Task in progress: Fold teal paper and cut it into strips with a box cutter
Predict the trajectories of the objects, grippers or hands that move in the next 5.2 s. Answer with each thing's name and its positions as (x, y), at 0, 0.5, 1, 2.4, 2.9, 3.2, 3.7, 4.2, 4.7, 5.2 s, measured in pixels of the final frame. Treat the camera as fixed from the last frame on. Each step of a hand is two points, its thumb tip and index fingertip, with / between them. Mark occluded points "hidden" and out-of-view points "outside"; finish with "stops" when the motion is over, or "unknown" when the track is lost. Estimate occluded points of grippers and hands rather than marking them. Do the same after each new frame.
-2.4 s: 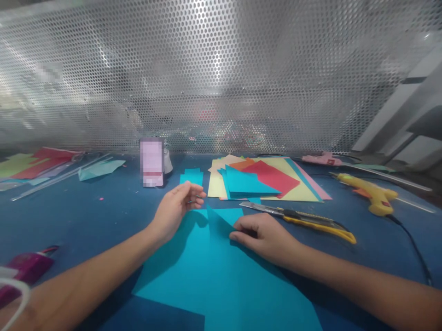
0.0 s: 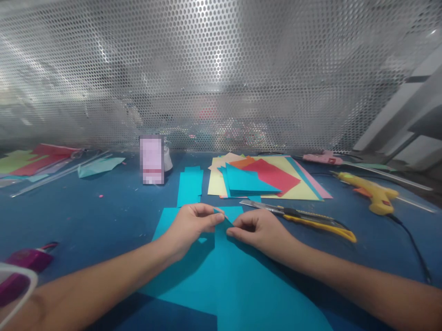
folded teal paper piece: (260, 280) (258, 281) (262, 282) (216, 240) (220, 244) (215, 245) (214, 246) (214, 249) (216, 249) (218, 240)
left hand: (228, 216)/(221, 218) (232, 220)/(228, 223) (226, 210)/(225, 214) (185, 185)/(191, 189) (220, 234)/(224, 229) (214, 228)/(222, 229) (215, 229)/(221, 231) (217, 242)/(209, 247) (218, 238)/(210, 247) (218, 230)/(212, 244)
right hand: (227, 230)/(240, 242) (227, 230)/(242, 242) (227, 229)/(242, 240) (239, 220)/(263, 229) (238, 241)/(237, 231) (256, 305)/(219, 255) (265, 284)/(233, 263) (267, 286)/(255, 281) (262, 282)/(240, 269) (242, 241)/(249, 246)

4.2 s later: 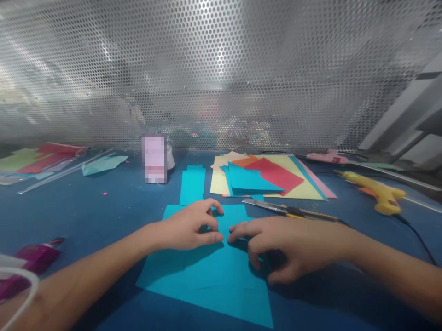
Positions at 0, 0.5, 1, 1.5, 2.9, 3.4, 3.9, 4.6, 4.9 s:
folded teal paper piece: (218, 246) (220, 246) (222, 238) (221, 227) (220, 224) (220, 224) (220, 222) (217, 224) (217, 225)
left hand: (221, 239)/(213, 244) (222, 236)/(214, 244) (222, 227)/(216, 241) (215, 230)/(204, 227) (211, 224)/(215, 230) (214, 235)/(214, 231) (213, 237)/(217, 238) (198, 241)/(205, 246) (193, 244)/(205, 246)
right hand: (272, 284)/(260, 279) (267, 279)/(245, 266) (246, 238)/(253, 244) (240, 221)/(235, 210) (239, 238)/(222, 236) stops

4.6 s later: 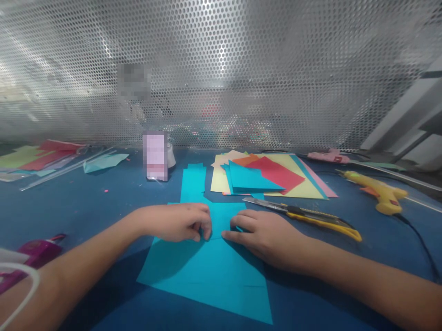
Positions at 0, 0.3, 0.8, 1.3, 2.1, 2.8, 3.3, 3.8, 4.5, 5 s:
folded teal paper piece: (218, 222) (218, 222) (222, 223) (221, 217) (219, 221) (218, 224) (222, 221) (227, 219) (220, 209) (221, 215)
yellow box cutter: (304, 215) (304, 215) (304, 215) (304, 215) (304, 215) (304, 215) (308, 213) (303, 211) (288, 199) (287, 205)
left hand: (199, 238)/(206, 243) (194, 241)/(205, 242) (209, 234)/(211, 238) (210, 232)/(233, 234) (210, 235)/(240, 229) (207, 241)/(239, 240) (209, 236)/(226, 246) (212, 235)/(221, 226) (205, 229)/(210, 218) (203, 230)/(217, 218)
right hand: (239, 238)/(223, 235) (239, 237)/(223, 236) (251, 241)/(222, 240) (261, 230)/(237, 238) unknown

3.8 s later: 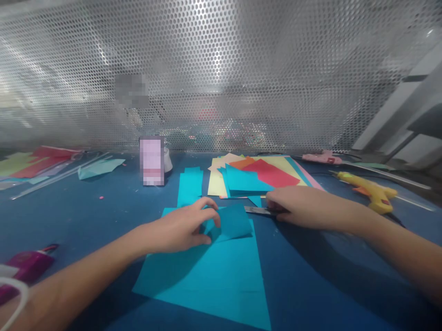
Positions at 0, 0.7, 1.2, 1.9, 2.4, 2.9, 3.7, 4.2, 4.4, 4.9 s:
folded teal paper piece: (222, 223) (215, 214) (216, 220) (219, 222) (221, 220) (221, 223) (216, 219) stops
yellow box cutter: (294, 214) (279, 204) (278, 209) (272, 214) (268, 213) (270, 219) (272, 217) (273, 227) (274, 228) (285, 204)
left hand: (208, 241)/(216, 231) (200, 235)/(205, 223) (199, 236)/(213, 223) (196, 236)/(214, 226) (194, 235)/(211, 226) (200, 239)/(220, 228) (207, 226)/(209, 218) (206, 227)/(207, 219) (205, 227)/(210, 212) (209, 234)/(207, 214)
right hand: (283, 214)/(279, 214) (264, 206)/(259, 204) (267, 210)/(262, 209) (267, 216)/(265, 216) (264, 216)/(259, 215) (266, 223)/(255, 226) (259, 221)/(245, 225) (268, 229)/(251, 238) (271, 229)/(254, 238) (273, 208)/(259, 206)

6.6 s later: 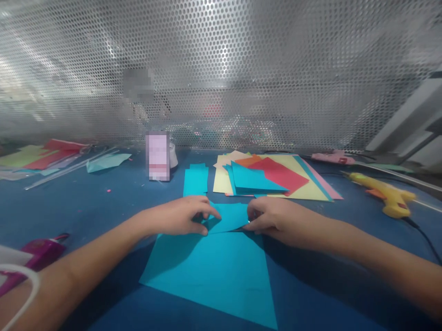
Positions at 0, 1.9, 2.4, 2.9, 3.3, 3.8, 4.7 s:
yellow box cutter: (280, 224) (273, 235) (269, 237) (263, 236) (262, 237) (258, 238) (251, 240)
left hand: (207, 233)/(221, 222) (195, 233)/(224, 220) (192, 235)/(222, 219) (192, 236)/(222, 219) (188, 235)/(222, 220) (185, 238)/(223, 220) (182, 240)/(221, 217)
right hand: (256, 226)/(244, 235) (276, 237)/(235, 237) (275, 240)/(230, 238) (274, 242)/(228, 237) (273, 242)/(226, 239) (270, 244)/(222, 239) (258, 254)/(219, 242)

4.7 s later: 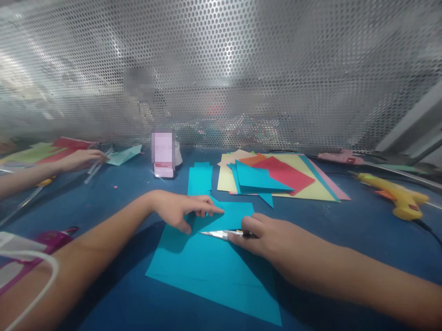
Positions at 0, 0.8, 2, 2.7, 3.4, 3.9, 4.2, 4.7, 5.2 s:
folded teal paper piece: (222, 219) (224, 219) (227, 215) (237, 205) (201, 178) stops
yellow box cutter: (257, 236) (252, 237) (254, 235) (270, 237) (270, 237) (276, 228) (300, 196) (311, 207) (311, 207)
left hand: (189, 235)/(227, 213) (193, 223)/(227, 215) (217, 223)/(225, 203) (232, 201)/(210, 206) (196, 179)/(195, 168) (229, 219)/(227, 205) (230, 221)/(224, 207) (229, 221)/(229, 200) (235, 231)/(232, 202)
right hand: (264, 250)/(225, 237) (252, 248)/(221, 236) (266, 238)/(231, 241) (255, 204)/(246, 189) (287, 167)/(280, 165) (281, 231)/(273, 224) (297, 200)/(295, 201) (252, 224)/(249, 204) (249, 227)/(246, 198)

